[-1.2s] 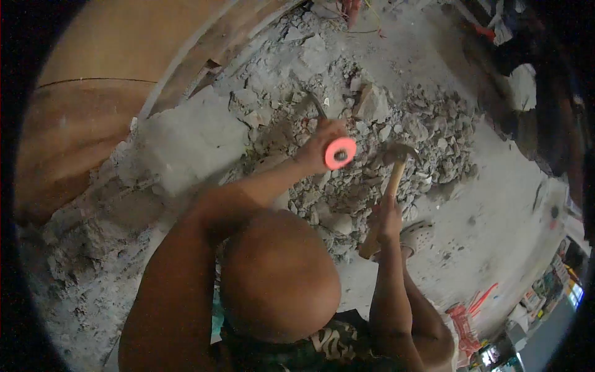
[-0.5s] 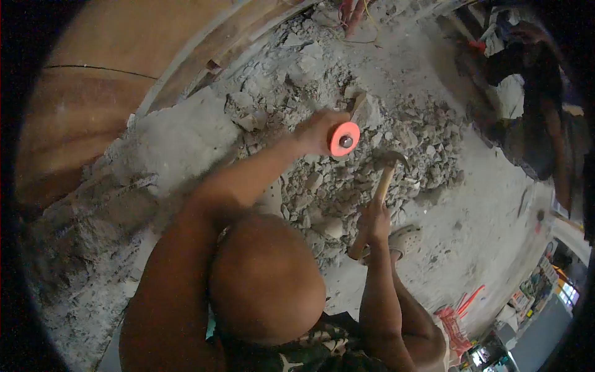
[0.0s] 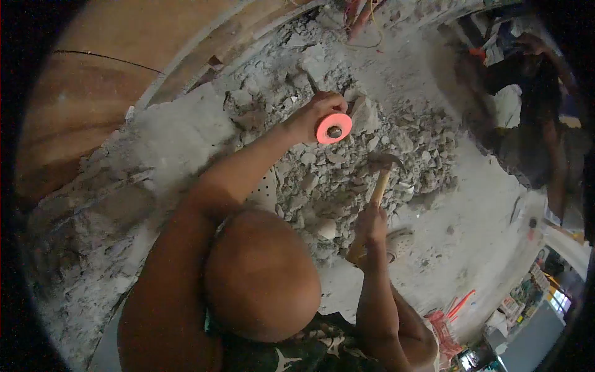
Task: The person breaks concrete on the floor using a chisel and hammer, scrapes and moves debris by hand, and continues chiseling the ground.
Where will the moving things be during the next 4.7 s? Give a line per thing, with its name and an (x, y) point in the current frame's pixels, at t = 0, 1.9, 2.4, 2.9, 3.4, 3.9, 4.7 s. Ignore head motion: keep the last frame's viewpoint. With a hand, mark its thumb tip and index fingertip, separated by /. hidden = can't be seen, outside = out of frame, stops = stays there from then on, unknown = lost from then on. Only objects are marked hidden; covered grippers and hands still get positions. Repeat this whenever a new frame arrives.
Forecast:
steel chisel with pink-orange hand guard: (331, 124) (327, 81) (335, 79) (348, 113) (347, 87) (356, 76) (362, 72)
claw hammer with wooden handle: (378, 193) (382, 177) (468, 235) (448, 186) (408, 182) (400, 150) (530, 241)
left hand: (337, 130)/(337, 116) (339, 91)/(336, 76) (344, 84)/(342, 73) (357, 122)/(356, 106) (360, 97)/(359, 78) (367, 86)/(365, 74) (368, 81)/(366, 67)
right hand: (378, 196)/(368, 208) (359, 179)/(363, 177) (405, 181)/(413, 186) (392, 200)/(398, 182) (373, 198)/(372, 201) (379, 185)/(381, 187) (491, 224)/(493, 214)

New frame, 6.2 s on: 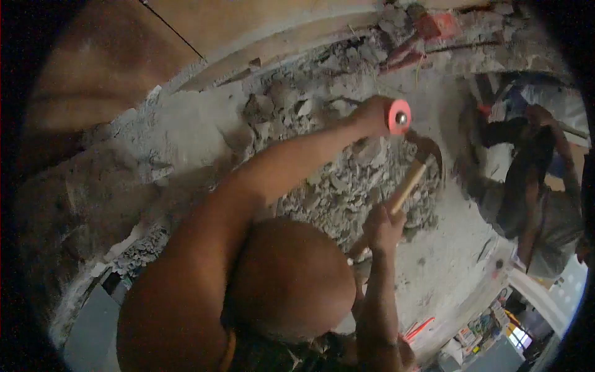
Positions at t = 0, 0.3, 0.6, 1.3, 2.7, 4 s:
steel chisel with pink-orange hand guard: (393, 115) (394, 115) (390, 121) (351, 138) (360, 152) (371, 145)
claw hammer with wooden handle: (403, 191) (505, 301) (397, 190) (409, 220) (393, 209) (367, 199)
left hand: (402, 126)/(400, 114) (401, 127)/(401, 114) (399, 131)/(400, 119) (357, 149)/(360, 135) (364, 157)/(368, 148) (374, 152)/(374, 143)
right hand: (382, 199)/(378, 196) (505, 283)/(509, 270) (371, 196)/(372, 197) (388, 223)/(384, 227) (392, 216)/(371, 222) (368, 202)/(346, 202)

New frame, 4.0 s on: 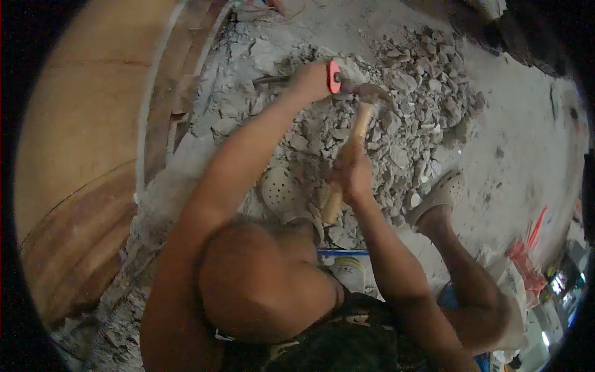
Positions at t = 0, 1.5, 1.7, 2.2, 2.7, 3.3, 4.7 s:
steel chisel with pink-orange hand guard: (329, 77) (328, 81) (329, 81) (327, 81) (325, 82) (324, 82) (228, 62)
claw hammer with wooden handle: (359, 133) (352, 134) (430, 147) (409, 143) (381, 139) (416, 142) (400, 145)
left hand: (337, 80)/(332, 72) (335, 85)/(330, 75) (336, 84)/(332, 75) (331, 83)/(328, 76) (330, 85)/(325, 78) (327, 83)/(323, 77) (236, 59)/(232, 47)
right hand: (359, 136)/(340, 152) (351, 137)/(338, 155) (433, 148)/(410, 149) (414, 147)/(393, 155) (384, 144)/(371, 156) (419, 146)/(397, 151) (400, 151)/(386, 169)

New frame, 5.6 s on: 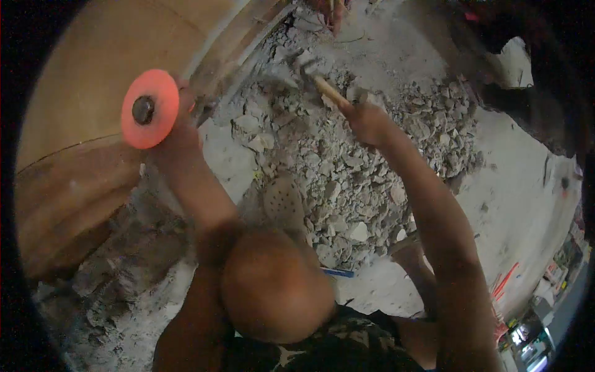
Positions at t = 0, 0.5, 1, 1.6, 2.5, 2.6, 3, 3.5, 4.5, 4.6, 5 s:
steel chisel with pink-orange hand guard: (157, 109) (189, 95) (292, 128) (366, 133) (350, 95) (354, 109) (359, 60) (354, 58) (232, 200) (216, 198) (123, 359)
claw hammer with wooden handle: (335, 96) (331, 113) (366, 201) (366, 194) (362, 189) (363, 189) (420, 174) (385, 130) (373, 198) (374, 199) (377, 203)
left hand: (182, 86)/(181, 85) (205, 81)/(192, 77) (302, 126)/(291, 110) (370, 143)/(379, 123) (373, 113)/(375, 92) (363, 110)/(365, 96) (376, 66)/(370, 51) (370, 64)/(364, 50) (254, 202)/(243, 194) (238, 203)/(226, 196) (144, 355)/(140, 361)
right hand: (340, 113)/(347, 115) (338, 123)/(350, 140) (364, 203)/(366, 220) (369, 205)/(369, 220) (365, 195)/(367, 212) (364, 197)/(368, 211) (399, 196)/(399, 201) (374, 159)/(376, 153) (370, 207)/(376, 213) stops

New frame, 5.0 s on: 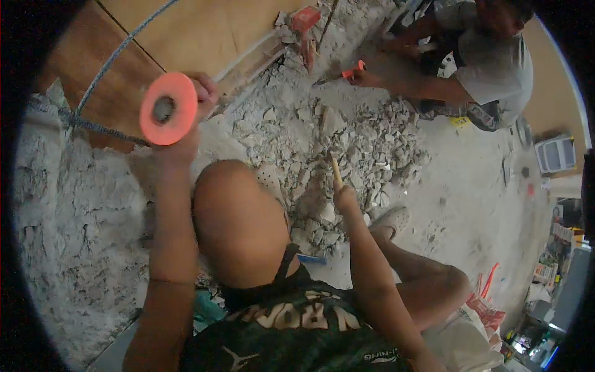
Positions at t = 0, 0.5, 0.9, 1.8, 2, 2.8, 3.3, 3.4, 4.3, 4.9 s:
steel chisel with pink-orange hand guard: (173, 108) (245, 53) (237, 44) (247, 50) (246, 50) (249, 54) hidden hidden hidden hidden
left hand: (210, 92)/(203, 94) (253, 44)/(250, 34) (241, 48)/(236, 48) (271, 52)/(256, 33) (272, 52)/(258, 34) (271, 48)/(255, 28) (270, 48)/(255, 27) (271, 48)/(254, 28) (267, 47)/(255, 34) (270, 46)/(257, 34)

